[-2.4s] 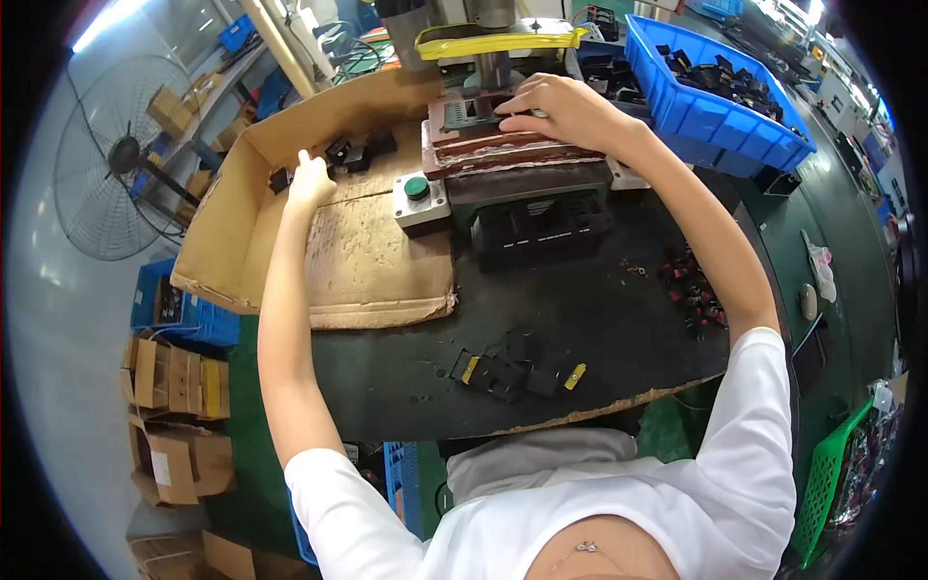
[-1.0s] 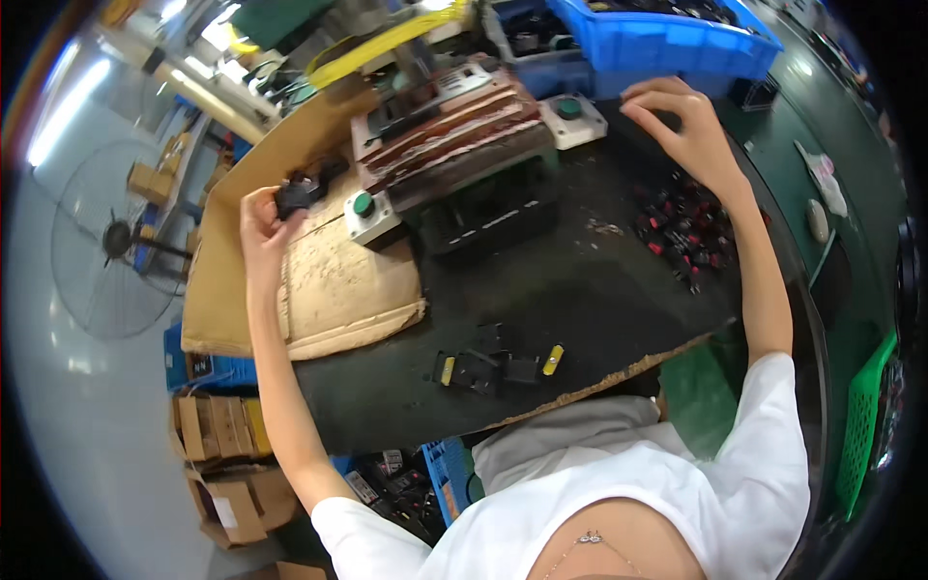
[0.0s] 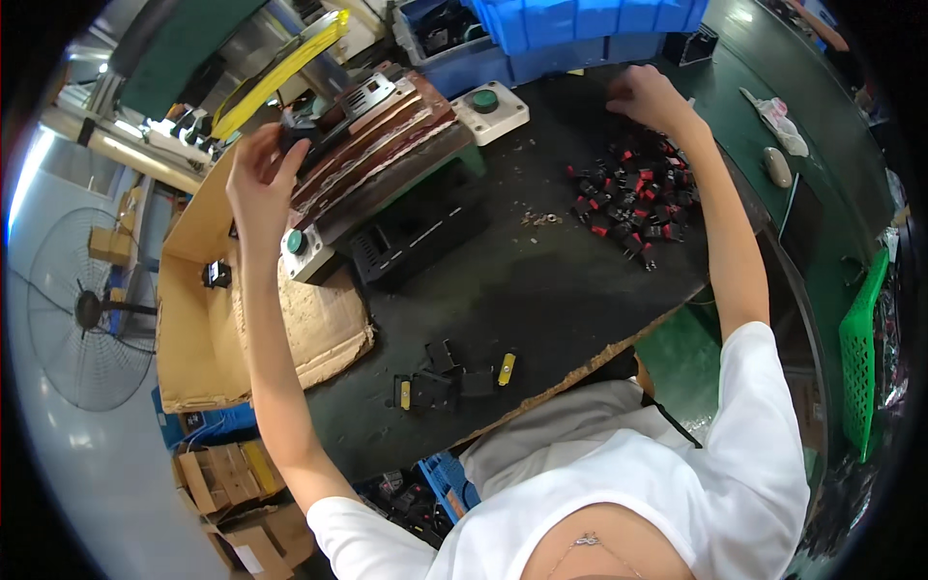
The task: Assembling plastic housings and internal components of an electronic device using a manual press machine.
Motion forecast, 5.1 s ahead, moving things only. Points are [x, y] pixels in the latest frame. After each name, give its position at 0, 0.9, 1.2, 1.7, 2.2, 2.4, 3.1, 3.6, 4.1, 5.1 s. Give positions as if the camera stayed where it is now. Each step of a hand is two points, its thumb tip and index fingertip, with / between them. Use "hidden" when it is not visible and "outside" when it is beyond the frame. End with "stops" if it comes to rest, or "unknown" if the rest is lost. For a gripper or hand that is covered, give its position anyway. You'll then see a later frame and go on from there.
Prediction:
black power socket: [297, 130] [325, 117] [319, 121] [328, 124] stops
red rocker switch: hidden hidden [588, 98] [542, 104] [533, 126] [532, 122] [517, 132] [484, 135] [413, 91] [385, 75]
small black module with yellow label: [502, 370] [502, 370] [502, 370] [502, 370] [505, 374] [494, 349] [239, 169] [285, 135] [301, 138] [300, 146]
left hand: [302, 142]/[278, 125] [328, 118]/[315, 100] [331, 119]/[316, 103] [321, 129]/[316, 107] [510, 400]/[525, 351] [499, 376]/[507, 329] [236, 180]/[236, 155] [306, 136]/[282, 130] [304, 143]/[294, 127] [256, 190]/[245, 176]
right hand: [619, 100]/[617, 92] [581, 112]/[594, 104] [567, 106]/[571, 103] [558, 100]/[527, 86] [543, 125]/[516, 106] [542, 120]/[517, 106] [526, 130]/[508, 118] [492, 146]/[464, 108] [415, 96]/[399, 78] [381, 77]/[382, 68]

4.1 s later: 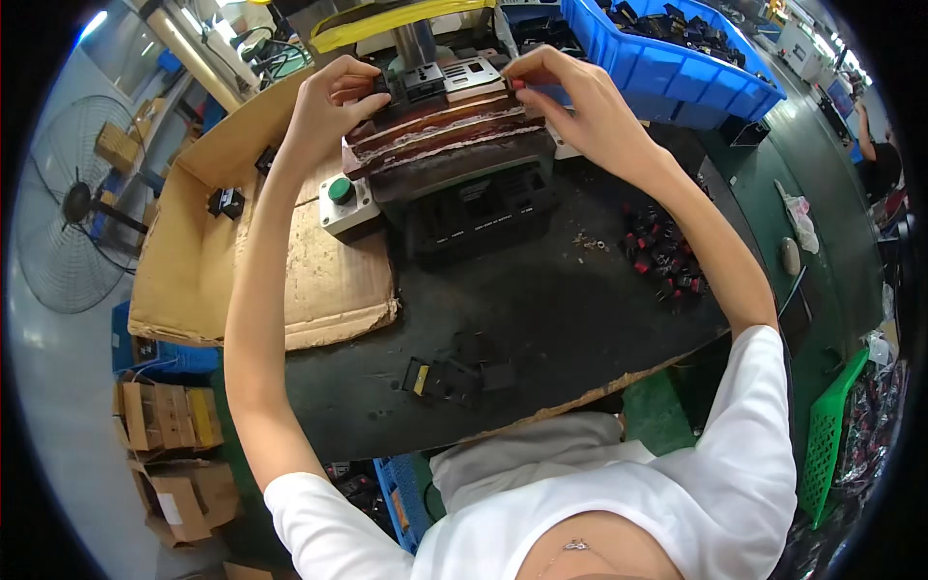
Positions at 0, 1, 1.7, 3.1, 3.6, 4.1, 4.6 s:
red rocker switch: [516, 86] [482, 62] stops
left hand: [383, 95]/[378, 76] [320, 120]/[314, 103] [307, 164]/[308, 152] [324, 184]/[329, 183] [331, 189]/[336, 181] [334, 190]/[339, 180] [294, 218]/[287, 181]
right hand: [521, 91]/[514, 68] [482, 62]/[485, 54] [482, 64]/[485, 53] [574, 120]/[587, 120] [556, 119]/[589, 120] stops

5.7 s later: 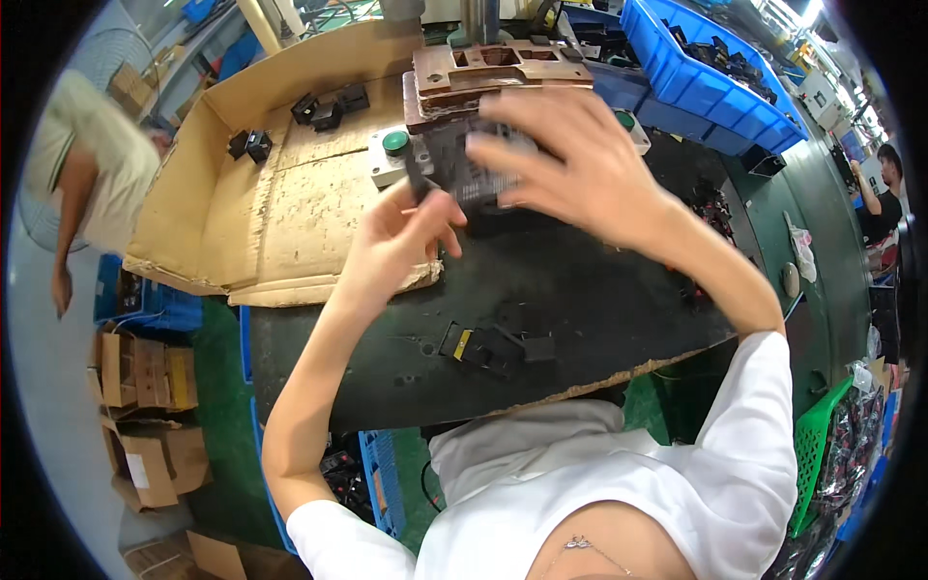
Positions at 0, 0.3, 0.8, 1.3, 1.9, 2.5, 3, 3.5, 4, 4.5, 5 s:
black slotted faceplate: [486, 162] [522, 207] [526, 211] [522, 214] [523, 215] [521, 214] [498, 209] [512, 225] [500, 198] [469, 241] [282, 304]
black power socket: [502, 152] [499, 184] [500, 195] [498, 195] [499, 196] [501, 194] [496, 202] [510, 216] [499, 191] [479, 237] [279, 296]
red rocker switch: [569, 143] [574, 175] [573, 183] [568, 193] [572, 193] [573, 187] [568, 189] [577, 213] [560, 210] [544, 256] [356, 239]
small black module with yellow label: [452, 169] [448, 209] [446, 219] [439, 212] [441, 210] [441, 209] [436, 200] [452, 219] [449, 177] [416, 222] [231, 349]
black slotted faceplate: hidden hidden hidden hidden hidden hidden hidden hidden hidden [572, 184] [524, 187]
left hand: [447, 199]/[455, 205] [470, 242]/[451, 238] [459, 242]/[444, 226] [451, 230]/[425, 228] [449, 228]/[425, 230] [445, 230]/[421, 229] [439, 231]/[409, 193] [408, 192]/[410, 166] [408, 216]/[434, 205] [487, 264]/[492, 254] [305, 311]/[299, 296]
right hand: [517, 183]/[484, 141] [571, 209]/[587, 135] [585, 205]/[584, 172] [582, 216]/[591, 192] [586, 214]/[599, 193] [588, 212]/[601, 190] [586, 208]/[593, 193] [589, 192]/[576, 186] [583, 194]/[557, 185] [569, 239]/[552, 230] [576, 209]/[571, 179]

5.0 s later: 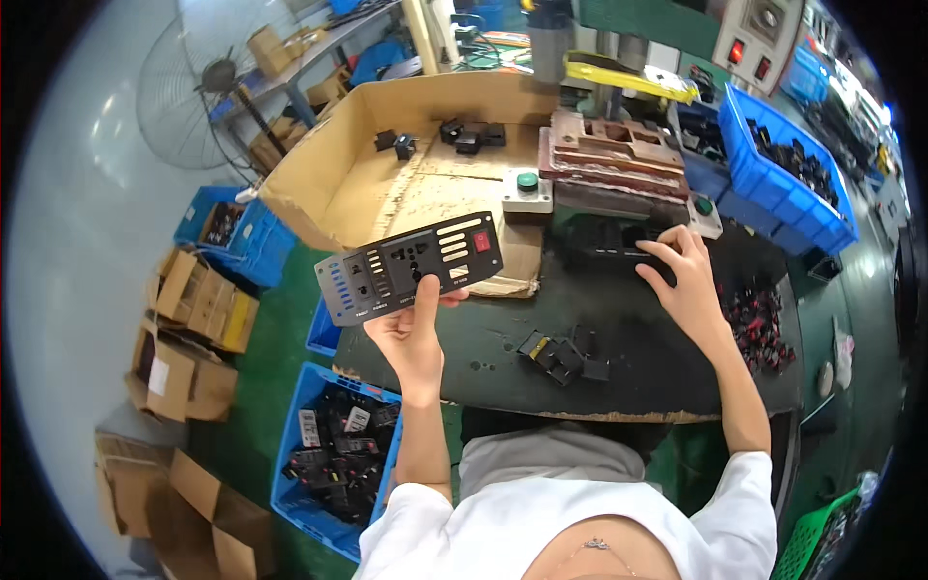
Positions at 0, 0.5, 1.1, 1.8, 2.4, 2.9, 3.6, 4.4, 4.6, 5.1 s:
black slotted faceplate: [410, 268] [351, 302] hidden hidden hidden hidden hidden hidden hidden hidden
black power socket: [412, 261] [354, 296] hidden hidden hidden hidden hidden hidden hidden hidden
red rocker switch: [481, 241] [403, 262] hidden hidden hidden hidden hidden hidden hidden hidden
small black module with yellow label: [361, 283] [314, 324] hidden hidden hidden hidden hidden hidden hidden hidden
black slotted faceplate: [612, 241] [616, 236] [609, 236] [597, 136] [618, 137] stops
black power socket: hidden hidden hidden [464, 129] [481, 118] [604, 122] [609, 123] [609, 127] [610, 125] [623, 136]
small black module: hidden hidden hidden [591, 373] [591, 373] [591, 373] [591, 373] [591, 373] [591, 373] [603, 354]
left hand: [431, 277]/[429, 265] [369, 305]/[364, 300] [260, 380]/[279, 360] [487, 135]/[472, 114] [497, 127]/[478, 100] [588, 124]/[588, 94] [605, 130]/[607, 108] [607, 125]/[611, 109] [605, 127]/[607, 115] [602, 372]/[630, 340]
right hand: [649, 268]/[649, 242] [650, 255]/[648, 239] [643, 241]/[633, 222] [628, 145]/[615, 131] [696, 186]/[688, 171] [732, 225]/[729, 216] [742, 228]/[737, 218] [722, 297]/[715, 285] [724, 299]/[720, 287] [716, 265]/[723, 265]

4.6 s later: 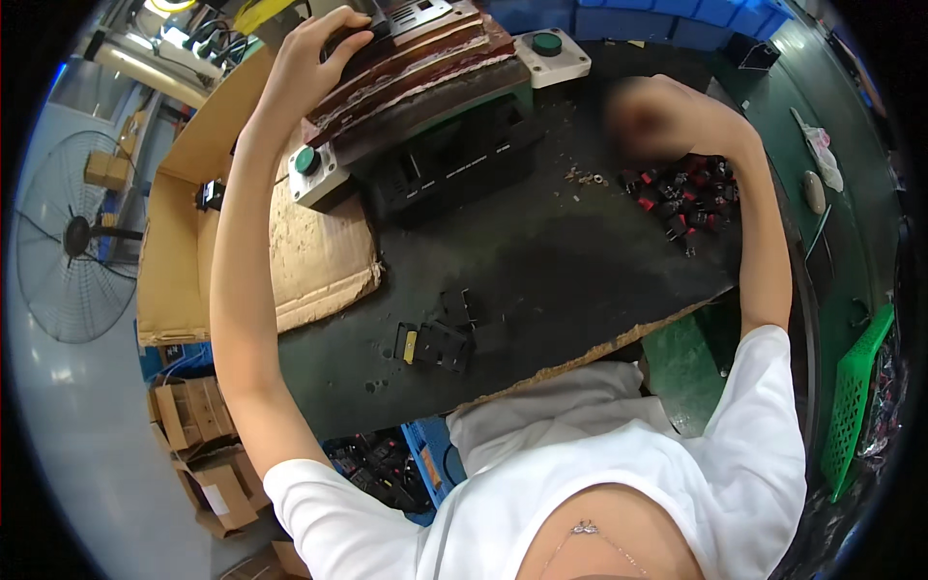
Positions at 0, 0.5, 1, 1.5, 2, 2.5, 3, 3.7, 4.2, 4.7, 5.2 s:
red rocker switch: hidden hidden [597, 67] [580, 64] [497, 4] outside [433, 2] stops
small black module: [490, 336] [490, 314] [489, 288] [488, 257] [313, 81] [335, 45] [337, 50] stops
left hand: [365, 35]/[363, 19] [497, 339]/[512, 286] [491, 357]/[514, 337] [489, 273]/[509, 254] [327, 99]/[307, 69] [331, 49]/[326, 35] [333, 52]/[323, 37] [300, 124]/[294, 121] [316, 157]/[305, 161] [316, 152]/[304, 157] [284, 167]/[279, 147]
right hand: [643, 145]/[630, 133] [603, 115]/[614, 110] [613, 58]/[584, 45] [587, 83]/[578, 31] [510, 14]/outside outside [436, 1]/outside [530, 10]/[535, 4] [564, 48]/[571, 42] [560, 50]/[580, 50] [560, 49]/[583, 50]

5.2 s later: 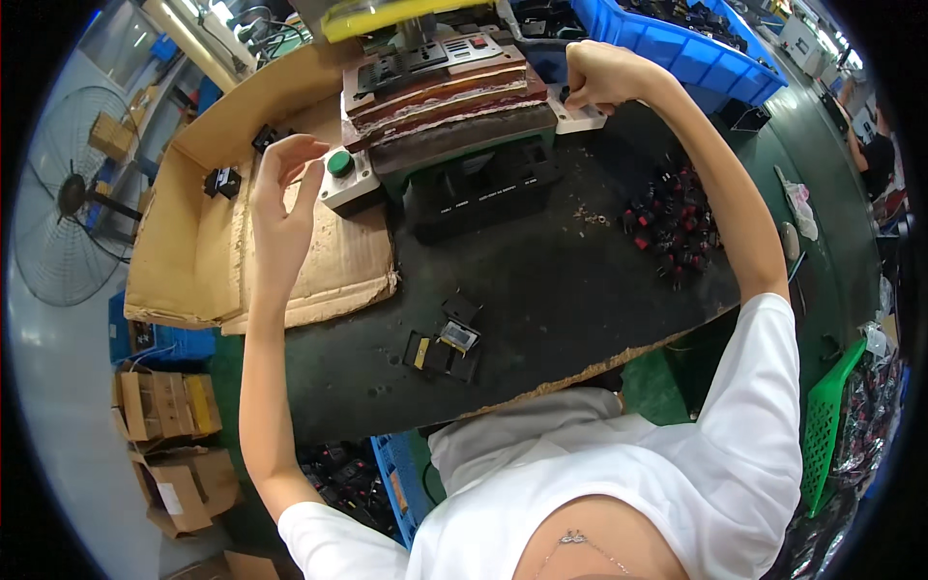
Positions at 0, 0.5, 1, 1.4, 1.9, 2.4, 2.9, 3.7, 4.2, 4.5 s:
black slotted faceplate: [428, 61] [425, 61] [403, 52] [425, 202] [454, 248] [444, 239] [441, 225] [442, 214] [452, 223] [440, 201]
black power socket: [423, 58] [426, 57] [406, 48] [439, 186] [470, 215] [448, 210] [432, 205] [437, 214] [448, 216] [434, 194]
red rocker switch: [478, 42] hidden hidden hidden hidden hidden [519, 181] [518, 204] [526, 208] [512, 204]
small black module: [387, 70] [388, 68] [391, 126] [396, 193] [426, 226] [408, 221] [373, 233] [376, 219] [385, 221] [376, 188]
left hand: [319, 164]/[318, 143] [328, 196]/[320, 174] [339, 196]/[331, 172] [402, 233]/[384, 254] [438, 266]/[425, 255] [422, 264]/[422, 250] [384, 246]/[386, 227] [379, 242]/[388, 252] [316, 235]/[396, 278] [391, 234]/[419, 244]
right hand: [578, 101]/[598, 104] [471, 50]/[469, 27] [424, 67]/[409, 34] [469, 210]/[432, 175] [488, 245]/[443, 247] [481, 255]/[439, 223] [516, 211]/[507, 151] [517, 215]/[502, 178] [520, 188]/[499, 194] [515, 202]/[487, 178]

